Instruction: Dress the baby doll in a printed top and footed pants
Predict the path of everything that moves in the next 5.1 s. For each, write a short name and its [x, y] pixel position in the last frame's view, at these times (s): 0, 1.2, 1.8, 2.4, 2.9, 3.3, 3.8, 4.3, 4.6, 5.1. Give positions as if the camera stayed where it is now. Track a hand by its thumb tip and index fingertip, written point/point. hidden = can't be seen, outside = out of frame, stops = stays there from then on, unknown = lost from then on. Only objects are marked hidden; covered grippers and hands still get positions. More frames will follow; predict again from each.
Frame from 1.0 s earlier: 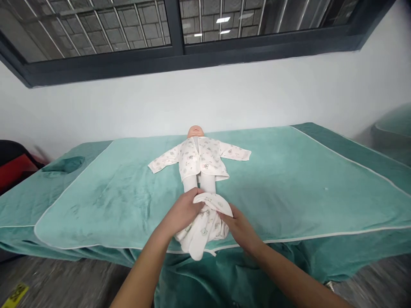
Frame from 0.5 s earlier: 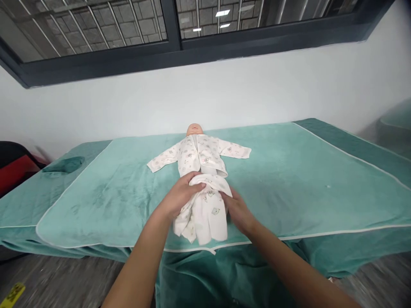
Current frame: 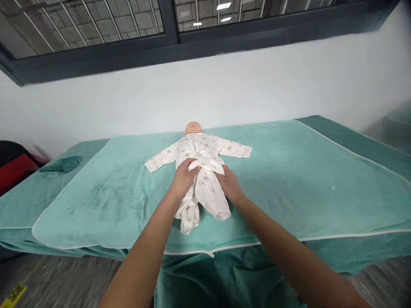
white printed baby pants: [202, 190] [196, 185] [193, 188] [192, 189] [195, 189] [193, 193] [199, 214] [197, 211] [193, 207] [193, 200]
left hand: [201, 167]/[201, 164] [193, 159]/[187, 156] [189, 169]/[189, 166] [189, 175]/[190, 167] [194, 178]/[196, 171] [183, 171]/[184, 169] [179, 219]/[182, 215] [178, 207]/[183, 202] [177, 194]/[179, 195] [176, 185]/[178, 190]
right hand: [211, 170]/[210, 164] [204, 168]/[200, 160] [189, 164]/[187, 163] [187, 168]/[185, 165] [192, 169]/[189, 165] [186, 185]/[184, 180] [191, 205]/[193, 197] [183, 203]/[191, 196] [187, 198]/[186, 194] [189, 186]/[190, 183]

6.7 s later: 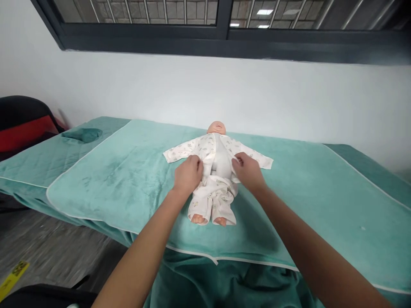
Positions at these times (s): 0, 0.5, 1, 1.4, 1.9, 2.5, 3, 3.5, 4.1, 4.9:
white printed baby pants: [213, 198] [213, 198] [211, 198] [210, 194] [214, 194] [216, 188] [217, 188] [216, 191] [218, 187] [218, 188]
left hand: [201, 163]/[201, 166] [194, 174]/[194, 174] [199, 177]/[198, 178] [203, 165]/[202, 165] [196, 168]/[196, 170] [203, 162]/[199, 166] [203, 147]/[201, 151] [198, 164]/[201, 160] [200, 159]/[199, 157] [200, 155]/[197, 153]
right hand: [235, 161]/[233, 161] [244, 177]/[243, 176] [227, 192]/[226, 192] [217, 179]/[219, 182] [237, 184]/[241, 187] [232, 167]/[237, 168] [228, 148]/[233, 153] [234, 162]/[232, 160] [232, 160]/[231, 157] [230, 159]/[231, 153]

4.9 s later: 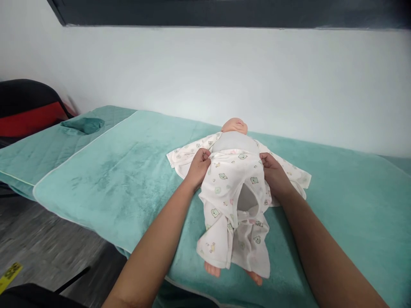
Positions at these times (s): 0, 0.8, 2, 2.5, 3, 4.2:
white printed baby pants: [234, 208] [241, 206] [239, 209] [236, 206] [236, 203] [236, 199]
left hand: [214, 161]/[211, 159] [217, 162]/[215, 159] [218, 162]/[214, 161] [214, 142]/[210, 146] [217, 142]/[218, 140] [212, 145]/[217, 139]
right hand: [254, 171]/[257, 162] [253, 165]/[253, 163] [254, 153]/[255, 155] [248, 141]/[252, 145] [245, 139]/[245, 143] [252, 144]/[248, 141]

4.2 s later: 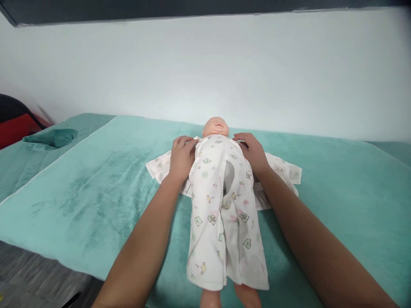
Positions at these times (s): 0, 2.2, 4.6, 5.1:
white printed baby pants: [225, 208] [231, 203] [222, 198] [219, 195]
right hand: [237, 145]/[233, 142] [237, 165]/[234, 156] [230, 161]/[228, 162] [247, 153]/[244, 151]

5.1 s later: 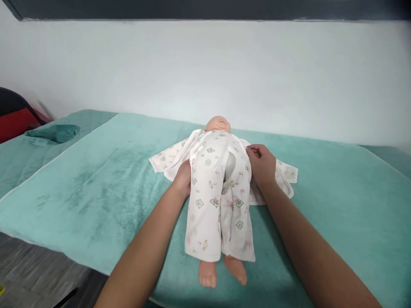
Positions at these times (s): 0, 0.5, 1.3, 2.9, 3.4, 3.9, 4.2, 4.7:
white printed baby pants: [220, 192] [218, 195] [219, 196] [219, 189] [216, 190] [213, 192] [216, 201] [218, 201]
baby doll: [220, 169] [218, 171] [218, 171] [218, 174] [217, 175] [215, 176] [218, 184] [218, 184]
right hand: [247, 152]/[245, 150] [233, 142]/[233, 143] [237, 142]/[240, 144] [229, 201]/[226, 191] unknown

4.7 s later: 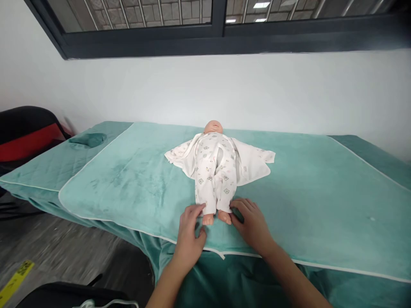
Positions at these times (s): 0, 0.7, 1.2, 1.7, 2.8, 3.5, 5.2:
left hand: [200, 227]/[205, 206] [211, 221]/[217, 215] [205, 226]/[214, 220] [198, 216]/[202, 212] [184, 175]/[185, 170] [182, 176]/[186, 168] [197, 177]/[203, 169]
right hand: [231, 214]/[229, 211] [239, 226]/[235, 217] [243, 227]/[238, 225] [241, 226]/[239, 229] [251, 184]/[248, 183] [240, 141]/[239, 141] unknown

